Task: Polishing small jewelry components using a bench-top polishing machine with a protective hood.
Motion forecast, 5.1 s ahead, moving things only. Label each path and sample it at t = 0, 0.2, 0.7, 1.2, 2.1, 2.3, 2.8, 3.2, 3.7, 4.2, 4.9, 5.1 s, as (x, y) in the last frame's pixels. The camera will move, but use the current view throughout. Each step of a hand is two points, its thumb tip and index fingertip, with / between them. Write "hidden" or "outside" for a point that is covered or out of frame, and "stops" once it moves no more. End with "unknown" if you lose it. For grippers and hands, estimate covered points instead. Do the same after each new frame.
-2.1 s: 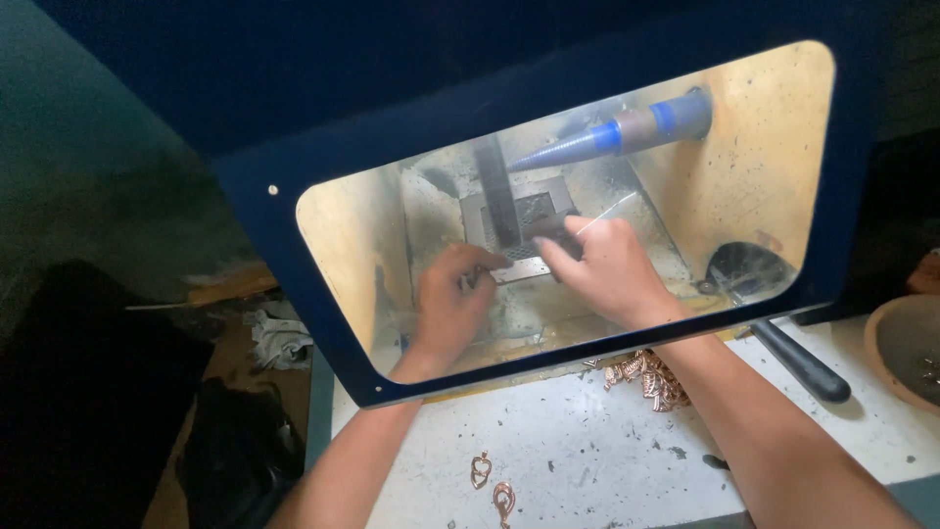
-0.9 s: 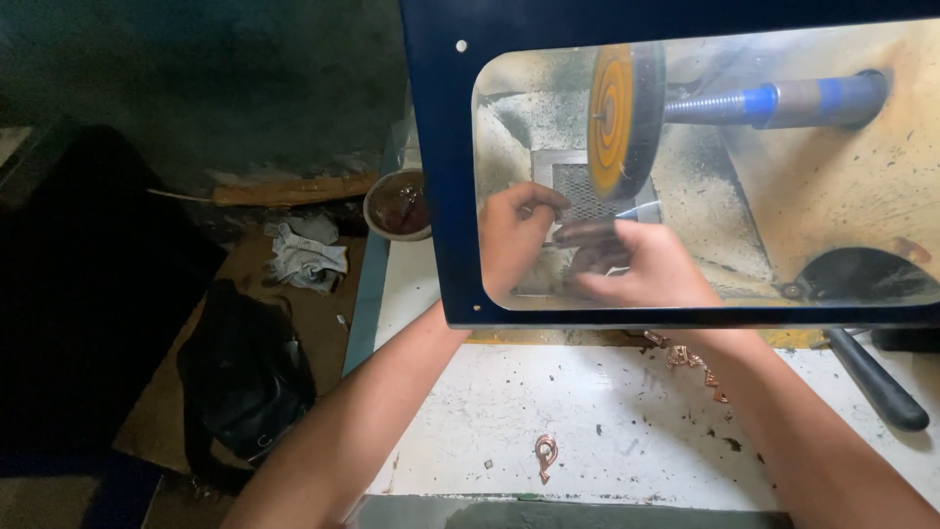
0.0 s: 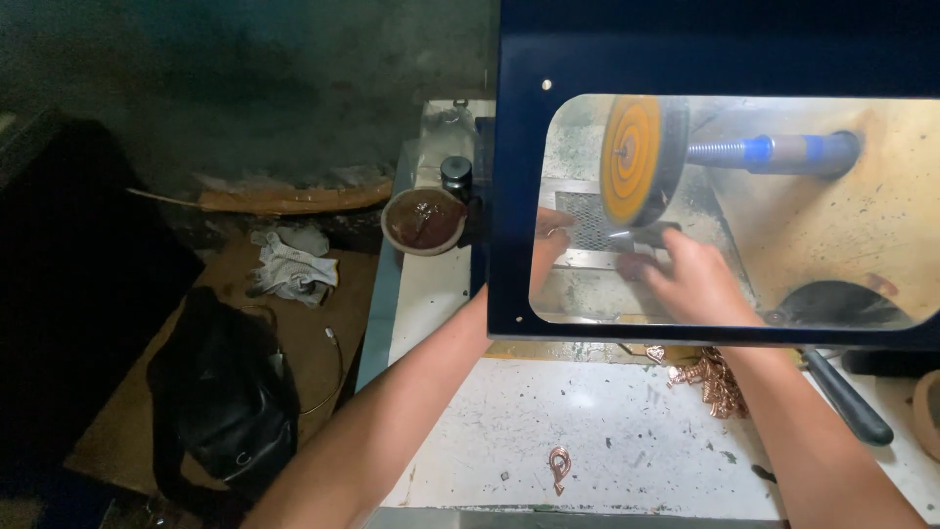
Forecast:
small copper openwork pendant: hidden (549, 226) (550, 222) (554, 216) (549, 229) (598, 237) (616, 246) (609, 248) (610, 245) (612, 242) (613, 234) (611, 233)
left hand: (572, 220)/(569, 205) (562, 215)/(568, 202) (554, 218)/(559, 203) (555, 220)/(565, 203) (560, 228)/(570, 225) (582, 235)/(592, 223) (606, 248)/(617, 241) (595, 239)/(605, 249) (592, 238)/(609, 250) (595, 237)/(611, 238) (593, 232)/(610, 225) (592, 235)/(606, 229)
right hand: (634, 265)/(644, 258) (632, 275)/(634, 262) (669, 276)/(669, 259) (601, 290)/(603, 272) (610, 264)/(622, 233) (609, 264)/(622, 233) (611, 250)/(619, 227) (610, 254)/(617, 233) (602, 250)/(618, 232) (607, 246)/(632, 226) (624, 219)/(637, 217) (623, 220)/(634, 220)

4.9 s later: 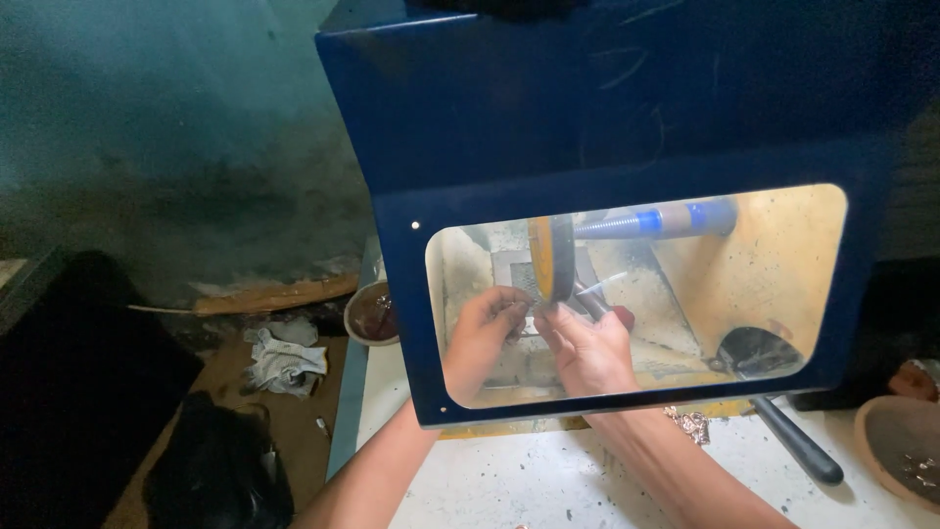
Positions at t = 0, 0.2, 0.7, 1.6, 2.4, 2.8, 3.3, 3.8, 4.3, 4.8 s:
right hand: (540, 292)/(561, 285) (541, 292)/(560, 287) (543, 290)/(567, 286) (556, 294)/(587, 285) (572, 299)/(610, 276) (554, 316)/(597, 278) (539, 322)/(575, 281) (543, 321)/(576, 286) (537, 314)/(582, 298) (536, 293)/(560, 290)

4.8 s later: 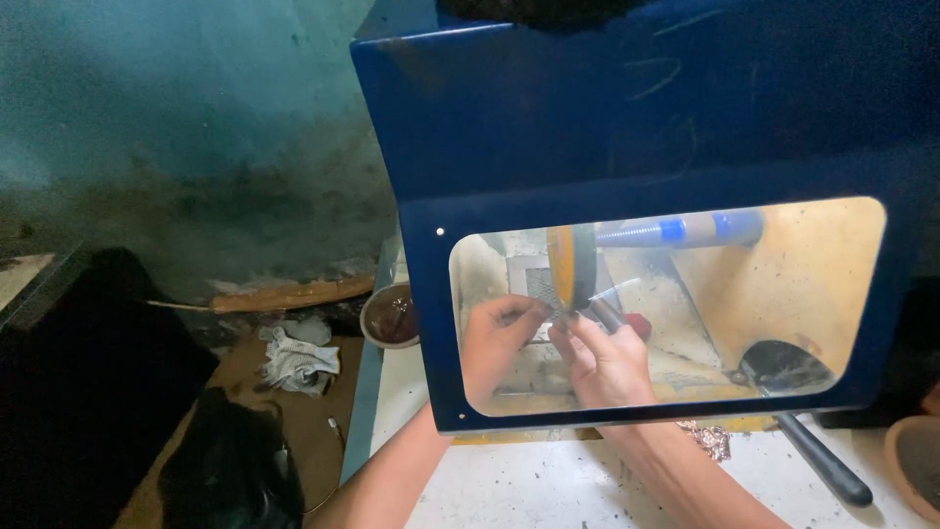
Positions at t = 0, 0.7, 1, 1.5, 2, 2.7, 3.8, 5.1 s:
small copper openwork pendant: (558, 314) (554, 311) (544, 322) (529, 337) (528, 320) (558, 317) (555, 309) (552, 324)
left hand: (544, 307)/(551, 304) (543, 308)/(550, 303) (530, 301)/(542, 295) (525, 314)/(538, 297) (533, 323)/(542, 297) (552, 328)/(554, 308) (555, 306)/(524, 293) (534, 297)/(535, 297)
right hand: (555, 299)/(579, 296) (559, 301)/(576, 291) (558, 327)/(584, 309) (566, 386)/(558, 357) (579, 355)/(579, 333) (553, 331)/(579, 305) (558, 313)/(592, 282) (558, 330)/(578, 292)

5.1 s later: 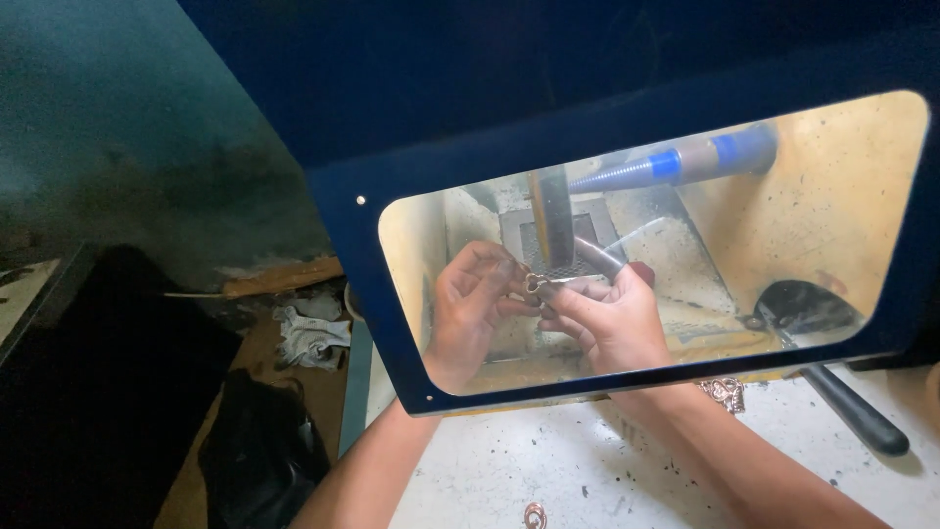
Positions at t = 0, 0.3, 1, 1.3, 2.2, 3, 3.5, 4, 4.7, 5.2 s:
left hand: (511, 259)/(515, 258) (516, 263)/(516, 259) (531, 274)/(521, 253) (543, 282)/(529, 255) (536, 276)/(518, 248) (540, 283)/(520, 245) (543, 277)/(521, 243) (538, 274)/(516, 244) (542, 282)/(524, 240) (545, 275)/(521, 243)
right hand: (541, 292)/(565, 247) (539, 291)/(565, 250) (546, 284)/(578, 237) (555, 274)/(603, 234) (544, 266)/(588, 231) (550, 279)/(601, 223) (545, 269)/(594, 234) (543, 268)/(596, 228) (550, 282)/(598, 224) (549, 281)/(592, 229)

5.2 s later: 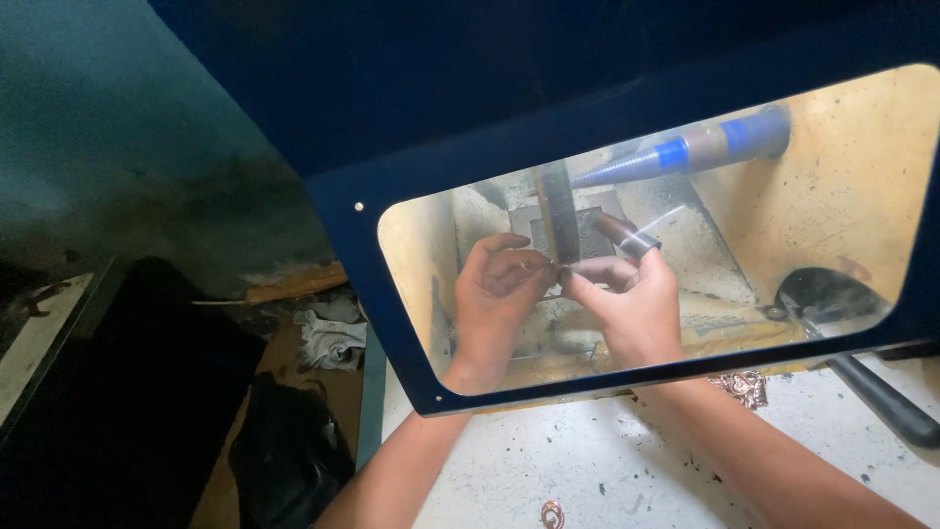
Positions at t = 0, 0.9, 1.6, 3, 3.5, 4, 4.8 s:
right hand: (557, 277)/(600, 222) (542, 259)/(600, 216) (556, 274)/(602, 221) (541, 261)/(595, 224) (552, 275)/(599, 218) (551, 265)/(596, 224) (548, 273)/(595, 220)

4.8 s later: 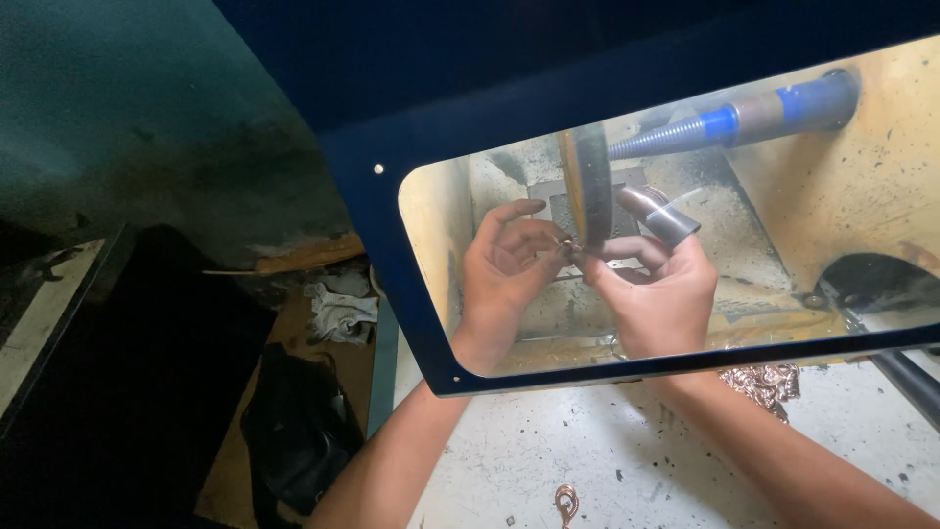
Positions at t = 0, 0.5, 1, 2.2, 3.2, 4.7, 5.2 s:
small copper openwork pendant: (570, 247) (575, 248) (578, 248) (581, 262) (575, 251) stops
left hand: (568, 252)/(542, 202) (573, 254)/(547, 207) (577, 252)/(554, 210) (574, 251)/(568, 235) stops
right hand: (576, 250)/(629, 194) (586, 254)/(635, 189) (583, 243)/(628, 201) (590, 268)/(618, 204) (581, 248)/(594, 287) (587, 254)/(600, 300) (580, 250)/(596, 299)

